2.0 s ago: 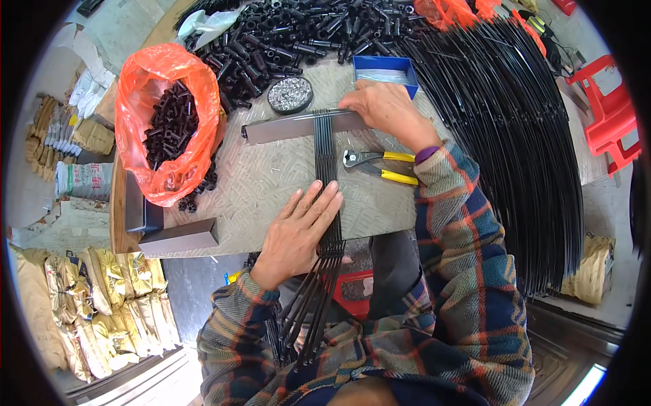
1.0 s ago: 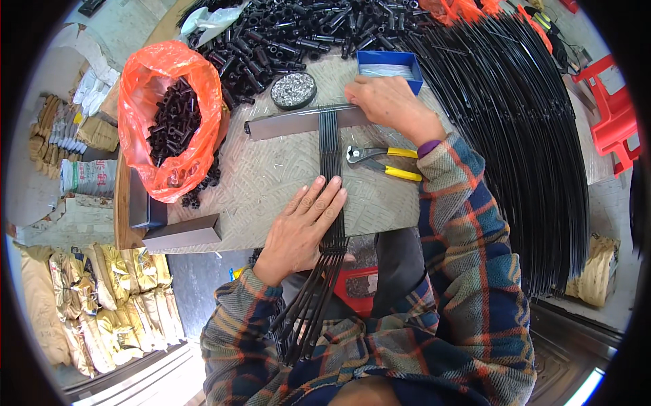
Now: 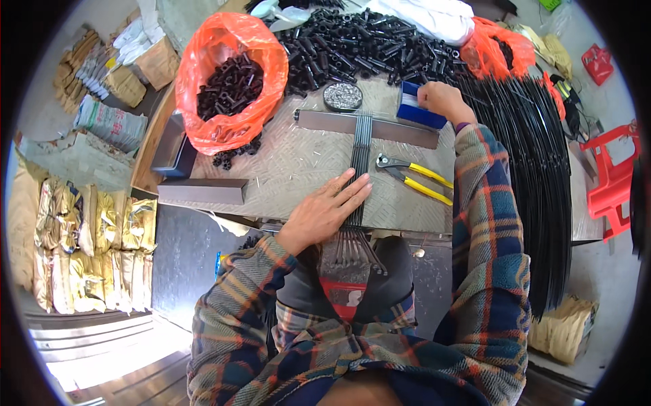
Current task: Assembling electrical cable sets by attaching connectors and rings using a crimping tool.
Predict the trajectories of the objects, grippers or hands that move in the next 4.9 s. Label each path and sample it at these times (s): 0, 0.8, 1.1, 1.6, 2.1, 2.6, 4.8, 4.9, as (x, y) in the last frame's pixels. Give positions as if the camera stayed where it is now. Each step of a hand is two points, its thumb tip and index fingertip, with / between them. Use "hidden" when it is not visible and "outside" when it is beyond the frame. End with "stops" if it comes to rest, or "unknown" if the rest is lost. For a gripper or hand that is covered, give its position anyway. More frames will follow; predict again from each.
bundle of black umbrella ribs: (355, 203) (361, 229) (358, 232) (360, 227) (350, 245) (354, 240) (360, 339) (355, 338)
thin silver wire: hidden (402, 234) (401, 213) hidden hidden hidden (354, 278) (348, 275)
left hand: (356, 224)/(367, 185) (384, 226)/(406, 189) (380, 221)/(402, 199) (382, 234)/(393, 206) (373, 254)/(383, 210) (357, 241)/(376, 204) (375, 286)/(385, 282) (368, 283)/(380, 277)
right hand: (425, 101)/(424, 101) (442, 237)/(431, 235) (424, 224)/(411, 212) (425, 228)/(414, 228) (385, 243)/(374, 228) (397, 338)/(390, 337) (309, 268)/(309, 262) (310, 267)/(312, 263)

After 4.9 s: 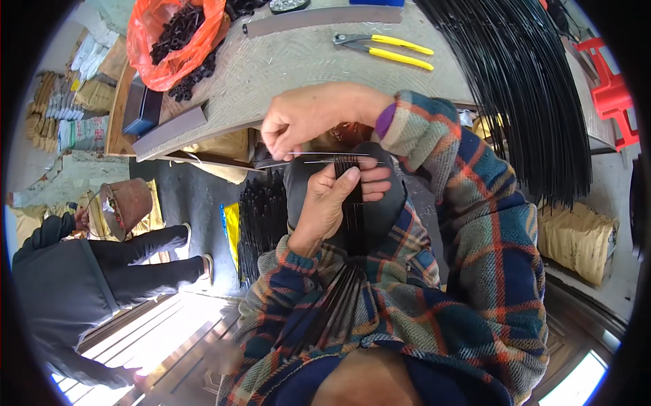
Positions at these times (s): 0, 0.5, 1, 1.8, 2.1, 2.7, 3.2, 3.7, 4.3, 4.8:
bundle of black umbrella ribs: (353, 242) (341, 237) (327, 210) (318, 212) (314, 224) (322, 228) (330, 239) (341, 246) (356, 256) (354, 262)
thin silver wire: (328, 153) (316, 154) (314, 139) (311, 141) (304, 142) (310, 144) (310, 147) (322, 147) (366, 168) (374, 183)
thin silver wire: (328, 162) (314, 162) (313, 146) (312, 148) (304, 150) (311, 150) (310, 154) (324, 154) (367, 175) (371, 189)
short black plastic notched cap: hidden hidden hidden hidden hidden hidden hidden (302, 66) (351, 151) (344, 163)
long black plastic runner tube: hidden hidden hidden hidden hidden hidden (309, 34) (337, 50) (377, 126) (357, 131)
left hand: (352, 166)/(369, 160) (331, 166)/(344, 161) (321, 150)/(336, 149) (313, 154)/(329, 151) (307, 154)/(323, 150) (316, 156)/(331, 155) (320, 159)/(337, 159) (312, 159)/(330, 162) (353, 186)/(352, 177) (356, 203)/(345, 175)
right hand: (278, 158)/(283, 156) outside outside (197, 49)/(184, 36) (194, 39)/(186, 41) (251, 48)/(248, 35) (300, 39)/(307, 31) (313, 64)/(311, 53) (349, 126)/(341, 128) (331, 150)/(338, 147)

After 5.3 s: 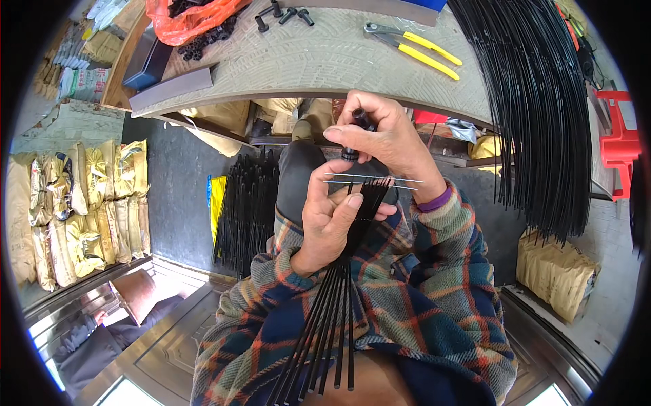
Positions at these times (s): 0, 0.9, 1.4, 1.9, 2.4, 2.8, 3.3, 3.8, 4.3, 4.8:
bundle of black umbrella ribs: (344, 259) (337, 255) (337, 254) (333, 256) (332, 260) (334, 259) (338, 258) (338, 259) (329, 258) (326, 263)
thin silver wire: (378, 178) (371, 162) (372, 162) (354, 153) (350, 159) (341, 166) (334, 170) (328, 171) (353, 165) (360, 166)
thin silver wire: (374, 185) (368, 170) (368, 170) (347, 163) (344, 169) (337, 175) (328, 175) (324, 176) (350, 171) (358, 171)
short black plastic notched cap: (350, 151) (342, 154) (341, 160) (328, 148) (322, 156) (315, 163) (308, 161) (302, 165) (337, 160) (346, 165)
long black plastic runner tube: (363, 121) (355, 119) (358, 123) (390, 183) (371, 183) (372, 187) (357, 192) (354, 196) (438, 129) (339, 128)
left hand: (355, 194)/(346, 162) (353, 179)/(345, 161) (351, 179)/(345, 163) (334, 176)/(328, 155) (329, 184)/(315, 159) (319, 186)/(305, 168) (308, 183)/(309, 162) (303, 186)/(306, 165) (333, 179)/(339, 151) (341, 181)/(339, 164)
right hand: (329, 134)/(349, 133) (315, 136)/(350, 138) (318, 140)/(356, 141) (386, 152)/(364, 138) (343, 174)/(342, 166) (333, 194)/(328, 185) (326, 188)/(329, 181) (320, 195)/(323, 189) (457, 92)/(440, 102) (326, 143)/(309, 105)

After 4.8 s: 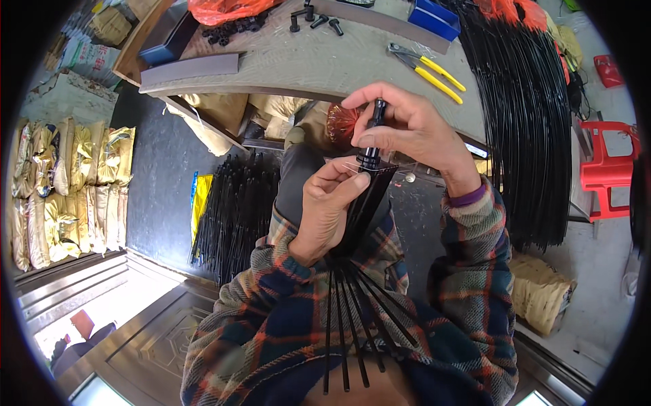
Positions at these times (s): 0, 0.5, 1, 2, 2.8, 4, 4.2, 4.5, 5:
bundle of black umbrella ribs: (341, 256) (343, 257) (339, 258) (343, 254) (361, 254) (341, 220) (326, 203) (292, 197) (287, 214)
thin silver wire: (381, 167) (370, 167) (359, 167) (363, 165) (346, 165) (363, 178) (367, 181) (316, 177) (299, 185)
thin silver wire: (378, 172) (367, 172) (356, 172) (360, 170) (344, 171) (363, 182) (367, 184) (316, 181) (299, 188)
short black plastic notched cap: (368, 164) (362, 164) (351, 166) (346, 167) (321, 168) hidden hidden hidden hidden
long black plastic runner tube: (374, 129) (369, 131) (355, 134) (348, 135) (313, 136) (331, 150) (340, 139) (275, 148) (255, 167)
left hand: (362, 179)/(362, 163) (360, 175)/(357, 149) (352, 177)/(351, 154) (346, 179)/(349, 153) (312, 177)/(330, 153) (289, 188)/(331, 153) (337, 197)/(317, 146) (288, 183)/(272, 160) (271, 196)/(258, 173)
right hand: (362, 140)/(349, 105) (343, 135)/(364, 115) (352, 158)/(364, 97) (360, 170)/(397, 108) (339, 185)/(335, 189) (340, 197)/(335, 181) (335, 195)/(341, 189) (304, 191)/(311, 182) (282, 199)/(285, 191)

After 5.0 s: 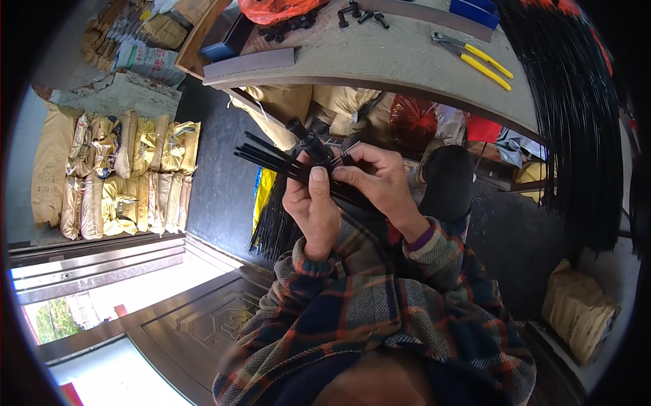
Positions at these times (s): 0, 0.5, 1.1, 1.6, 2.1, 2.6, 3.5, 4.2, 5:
bundle of black umbrella ribs: (338, 189) (330, 189) (333, 190) (332, 190) (328, 185) (320, 188) (328, 172) (367, 174) (387, 185)
thin silver wire: (350, 160) (336, 167) (340, 164) (339, 172) (333, 170) (333, 184) (358, 170) hidden hidden
thin silver wire: (350, 164) (336, 171) (342, 167) hidden hidden hidden (358, 173) hidden hidden
long black plastic runner tube: (309, 142) (296, 147) (303, 148) (302, 154) (297, 155) (292, 166) (328, 162) (376, 168) (400, 175)
yellow-handled cutting pliers: (471, 56) (471, 56) (471, 56) (471, 56) (471, 56) (471, 56) (471, 56) (459, 128) (458, 186)
left hand: (322, 169)/(312, 149) (308, 169)/(312, 151) (320, 174)/(319, 153) (315, 175)/(323, 158) (307, 176)/(318, 160) (308, 185)/(328, 168) (362, 168)/(352, 157) (393, 176)/(382, 168) (399, 189)/(391, 162)
right hand: (334, 174)/(338, 168) (331, 184)/(339, 174) (337, 186)/(338, 174) (333, 187)/(340, 180) (333, 185)/(338, 178) (331, 196)/(346, 184) (380, 162)/(366, 134) (463, 141)/(458, 128) (468, 178)/(466, 175)

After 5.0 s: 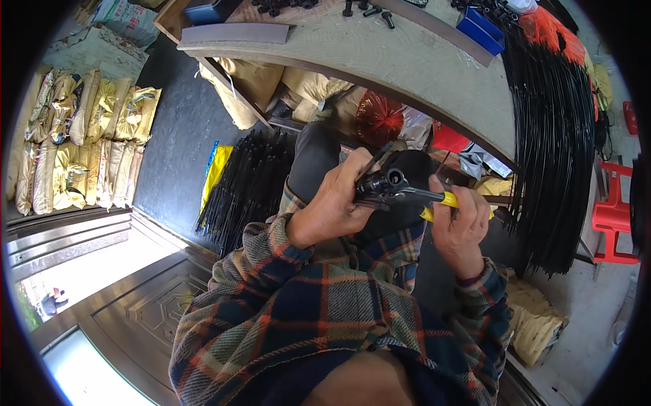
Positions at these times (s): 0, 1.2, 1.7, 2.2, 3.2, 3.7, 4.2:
bundle of black umbrella ribs: (368, 191) (340, 235) (349, 224) (350, 218) (309, 194) (287, 179) (288, 169)
thin silver wire: hidden hidden hidden hidden (346, 182) (330, 182) (324, 169)
long black plastic runner tube: (382, 183) (355, 235) (366, 222) (370, 215) (323, 186) (289, 170) (288, 157)
yellow-handled cutting pliers: (437, 201) (425, 249) (422, 238) (423, 231) (400, 179) (413, 162) (387, 180)
left hand: (378, 196)/(377, 168) (362, 270)/(394, 224) (373, 255)/(400, 211) (372, 258)/(398, 211) (359, 194)/(350, 126) (333, 183)/(326, 115) (344, 178)/(318, 112)
right hand: (446, 193)/(446, 191) (436, 274)/(417, 235) (433, 291)/(421, 242) (452, 281)/(434, 234) (410, 187)/(408, 175) (405, 158)/(394, 135) (384, 189)/(383, 175)

